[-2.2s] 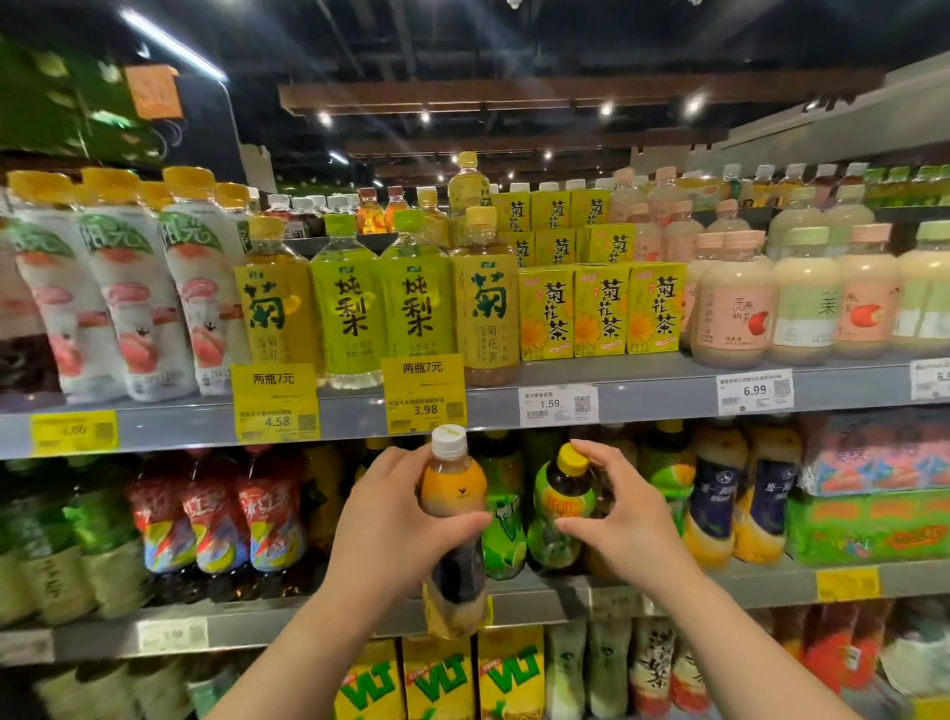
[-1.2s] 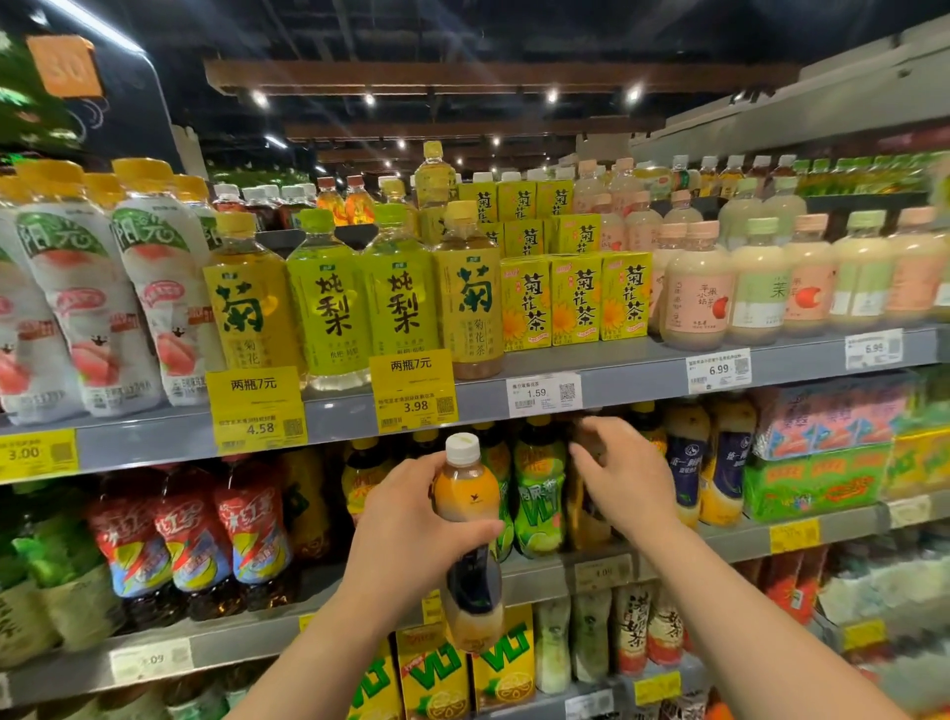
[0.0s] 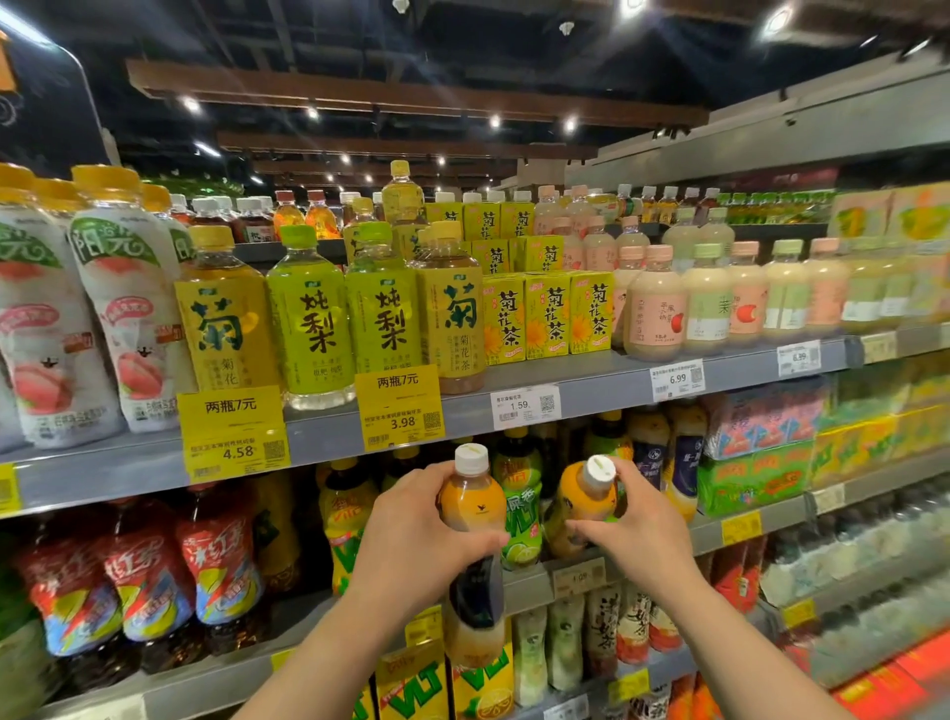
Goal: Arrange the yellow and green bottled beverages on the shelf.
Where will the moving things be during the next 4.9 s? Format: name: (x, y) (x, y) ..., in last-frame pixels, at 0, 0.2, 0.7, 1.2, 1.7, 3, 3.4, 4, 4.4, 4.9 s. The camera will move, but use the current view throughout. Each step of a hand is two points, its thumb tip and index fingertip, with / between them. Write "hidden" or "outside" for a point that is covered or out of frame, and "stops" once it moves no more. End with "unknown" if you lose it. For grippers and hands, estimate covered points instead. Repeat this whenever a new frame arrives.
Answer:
yellow milk tea bottle with white cap and navy label: (473, 557) (483, 552) (466, 571) (300, 576) (297, 553) stops
yellow milk tea bottle with white cap and navy label: (580, 505) (588, 506) (595, 538) (519, 558) (503, 564) (591, 564) (689, 557) (746, 526) (723, 512) (656, 486)
green tea bottle with yellow cap: (609, 442) (609, 442) (609, 442) (609, 442) (609, 442) (609, 442) (609, 442) (624, 475) (638, 474) (596, 512)
left hand: (511, 541)/(473, 460) (523, 539)/(486, 461) (500, 560)/(465, 478) (326, 560)/(286, 494) (322, 556)/(278, 507) (399, 545)/(378, 528) (589, 512)/(562, 476) (641, 465)/(597, 475) (661, 481)/(599, 437) (619, 514)/(549, 468)
right hand: (565, 523)/(591, 463) (571, 532)/(599, 474) (575, 537)/(606, 464) (496, 560)/(529, 486) (477, 572)/(508, 495) (571, 550)/(609, 490) (677, 542)/(707, 485) (753, 515)/(761, 459) (742, 508)/(741, 451) (686, 495)/(695, 434)

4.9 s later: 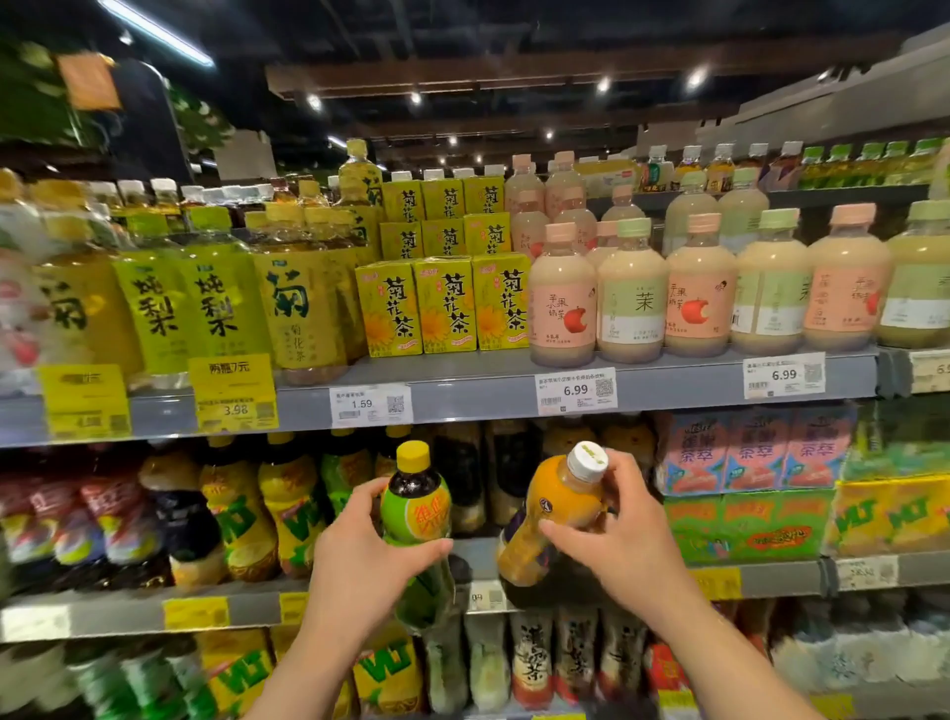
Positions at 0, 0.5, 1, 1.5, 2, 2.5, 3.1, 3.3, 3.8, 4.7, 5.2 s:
yellow milk tea bottle with white cap and navy label: (184, 517) (184, 517) (184, 517) (184, 517) (184, 517) (180, 519) (150, 532) (152, 531) (337, 549) (456, 500) (449, 500)
yellow milk tea bottle with white cap and navy label: (549, 515) (517, 501) (514, 501) (520, 484) stops
green tea bottle with yellow cap: (417, 534) (361, 547) (298, 562) (181, 565) (10, 597) outside outside outside (177, 561) (177, 566) (129, 551)
left hand: (455, 541)/(397, 476) (399, 562)/(343, 489) (329, 572)/(281, 498) (214, 570)/(170, 504) (43, 601)/(4, 525) outside outside (32, 610)/outside (204, 573)/(177, 494) (210, 569)/(167, 504) (166, 546)/(115, 494)
right hand: (539, 534)/(572, 461) (489, 495)/(531, 441) (494, 475)/(543, 459) (377, 486)/(399, 471) (127, 515)/(170, 453) (114, 493)/(168, 483) (92, 549)/(138, 478) (85, 552)/(145, 476) (302, 569)/(322, 498) (430, 488)/(481, 444) (437, 472)/(478, 467)

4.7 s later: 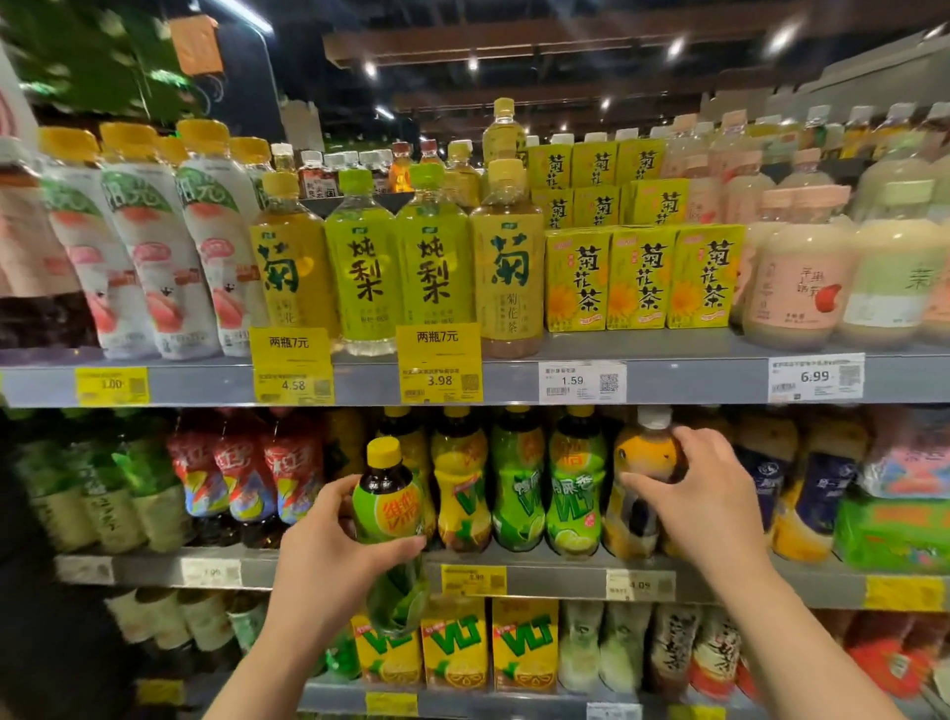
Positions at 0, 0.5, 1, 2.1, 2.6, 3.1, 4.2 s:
green tea bottle with yellow cap: (389, 534) (337, 515) (350, 524) (290, 536) (234, 544) (196, 564) (447, 486)
yellow VLT lemon tea bottle: (462, 482) (462, 482) (462, 482) (444, 496) (350, 500) (343, 485) (347, 480)
left hand: (426, 540)/(367, 472) (374, 514)/(315, 458) (383, 530)/(337, 463) (320, 547)/(282, 477) (266, 556)/(223, 490) (231, 577)/(181, 506) (477, 502)/(425, 431)
right hand: (624, 473)/(672, 429) (623, 456)/(669, 454) (611, 471)/(631, 447) (407, 505)/(450, 444) (312, 517)/(342, 446) (295, 476)/(351, 448) (542, 465)/(531, 475)

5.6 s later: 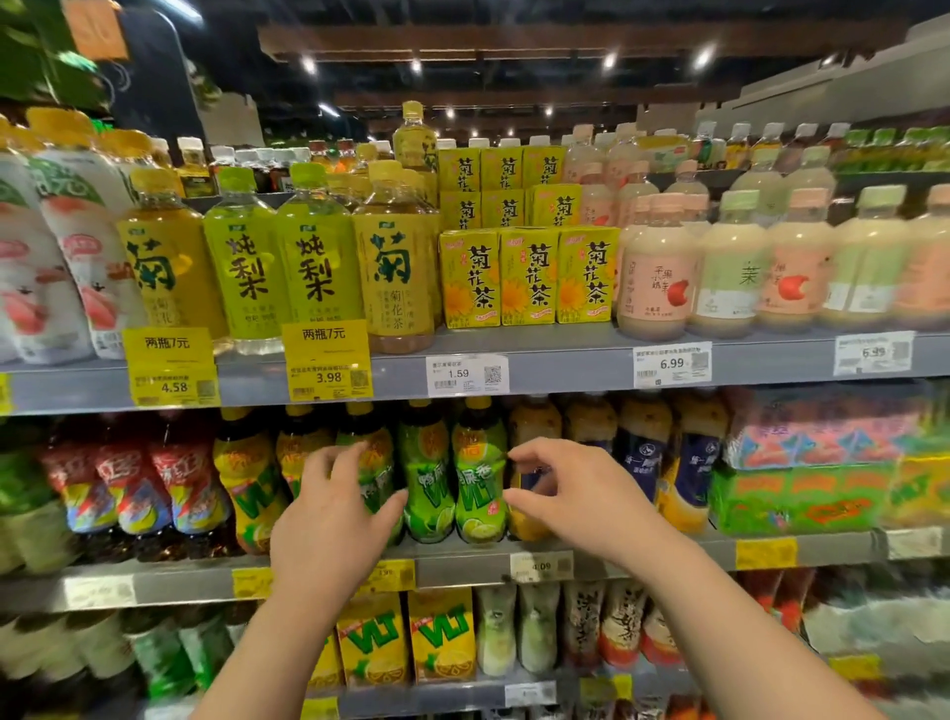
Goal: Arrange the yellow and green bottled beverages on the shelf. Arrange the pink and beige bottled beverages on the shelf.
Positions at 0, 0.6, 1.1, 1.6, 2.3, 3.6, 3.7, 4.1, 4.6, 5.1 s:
beige jasmine milk tea bottle with green cap: (732, 267) (732, 267) (732, 267) (732, 267) (734, 277) (798, 296) (798, 298) (875, 292) outside (896, 247)
beige jasmine milk tea bottle with green cap: (867, 261) (867, 261) (867, 261) (867, 261) (844, 273) (842, 266) (831, 264) (889, 271) outside outside
left hand: (405, 488)/(360, 438) (589, 576)/(567, 501) (760, 522)/(727, 454) (897, 336)/(847, 281) (796, 227)/(763, 190) (887, 198)/(822, 161) (894, 200)/(823, 162) outside/(891, 157) outside outside/(922, 163)
right hand: (501, 489)/(502, 449) (619, 579)/(617, 505) (770, 546)/(757, 470) (931, 363)/(897, 312) (887, 212)/(860, 170) (901, 172)/(863, 151) (893, 170)/(854, 154) (949, 174)/(907, 152) outside outside

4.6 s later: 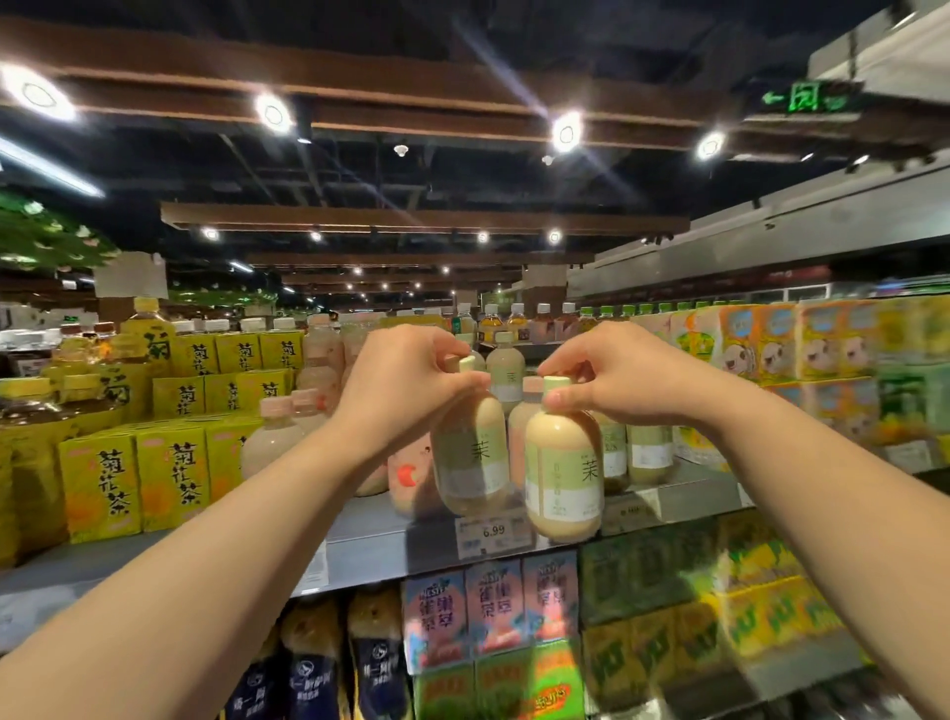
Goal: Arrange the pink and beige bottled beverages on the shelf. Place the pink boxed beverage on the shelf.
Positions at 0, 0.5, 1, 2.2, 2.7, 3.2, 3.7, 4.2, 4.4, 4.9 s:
beige jasmine milk tea bottle with green cap: (563, 462) (620, 461) (624, 457) (586, 442) (538, 428) (538, 441) stops
pink apple milk tea bottle: (525, 434) (525, 434) (525, 434) (483, 388) (362, 391) (351, 438) (359, 460) stops
left hand: (494, 369)/(467, 339) (516, 377)/(495, 363) (496, 389)/(483, 385) (521, 320)/(508, 311) (387, 319)/(366, 295) (363, 375)/(350, 364) (353, 404)/(357, 400) (414, 456)/(406, 426) (447, 539)/(436, 516) (434, 650)/(387, 587)
right hand: (538, 397)/(530, 372) (602, 393)/(588, 365) (609, 397)/(596, 372) (575, 387)/(563, 360) (521, 382)/(517, 353) (515, 392)/(511, 364) (517, 400)/(519, 362) (547, 452)/(551, 440) (554, 529)/(559, 517) (556, 629)/(577, 598)

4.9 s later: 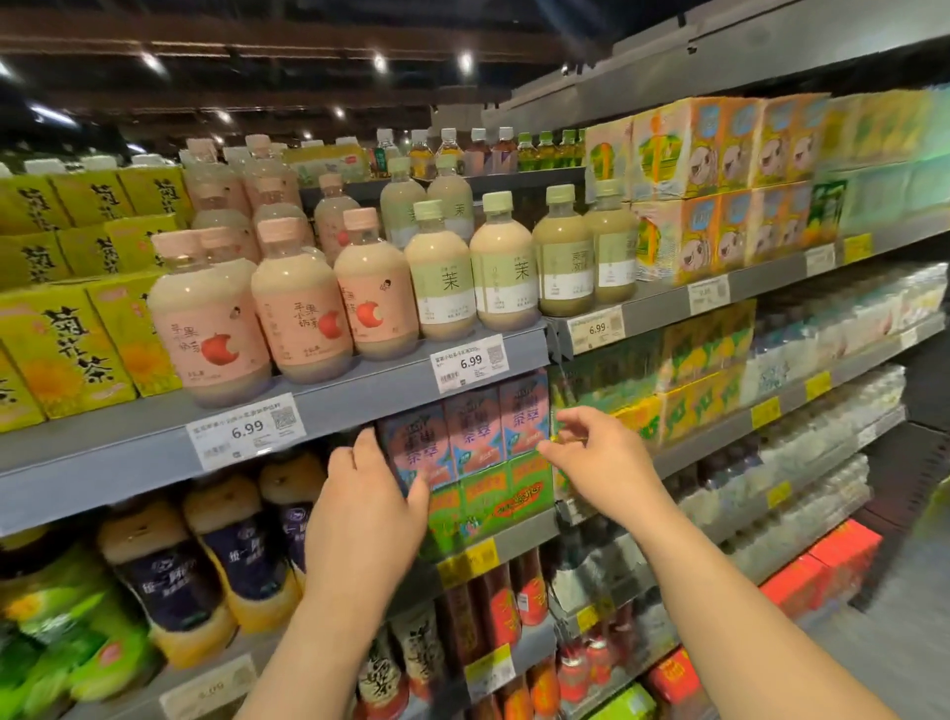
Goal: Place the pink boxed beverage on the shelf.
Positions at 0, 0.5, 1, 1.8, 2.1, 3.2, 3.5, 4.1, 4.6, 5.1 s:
pink and blue Nestea carton multipack: (465, 434) (466, 432) (473, 441) (481, 449) (538, 451) outside outside outside outside outside
left hand: (426, 475)/(366, 431) (449, 445)/(389, 450) (462, 443)/(387, 440) (473, 468)/(407, 471) (524, 477)/(454, 468) outside outside outside outside outside
right hand: (538, 437)/(552, 411) (523, 421)/(534, 409) (524, 424)/(546, 411) (518, 449)/(553, 414) (582, 462)/(617, 434) outside outside outside outside outside

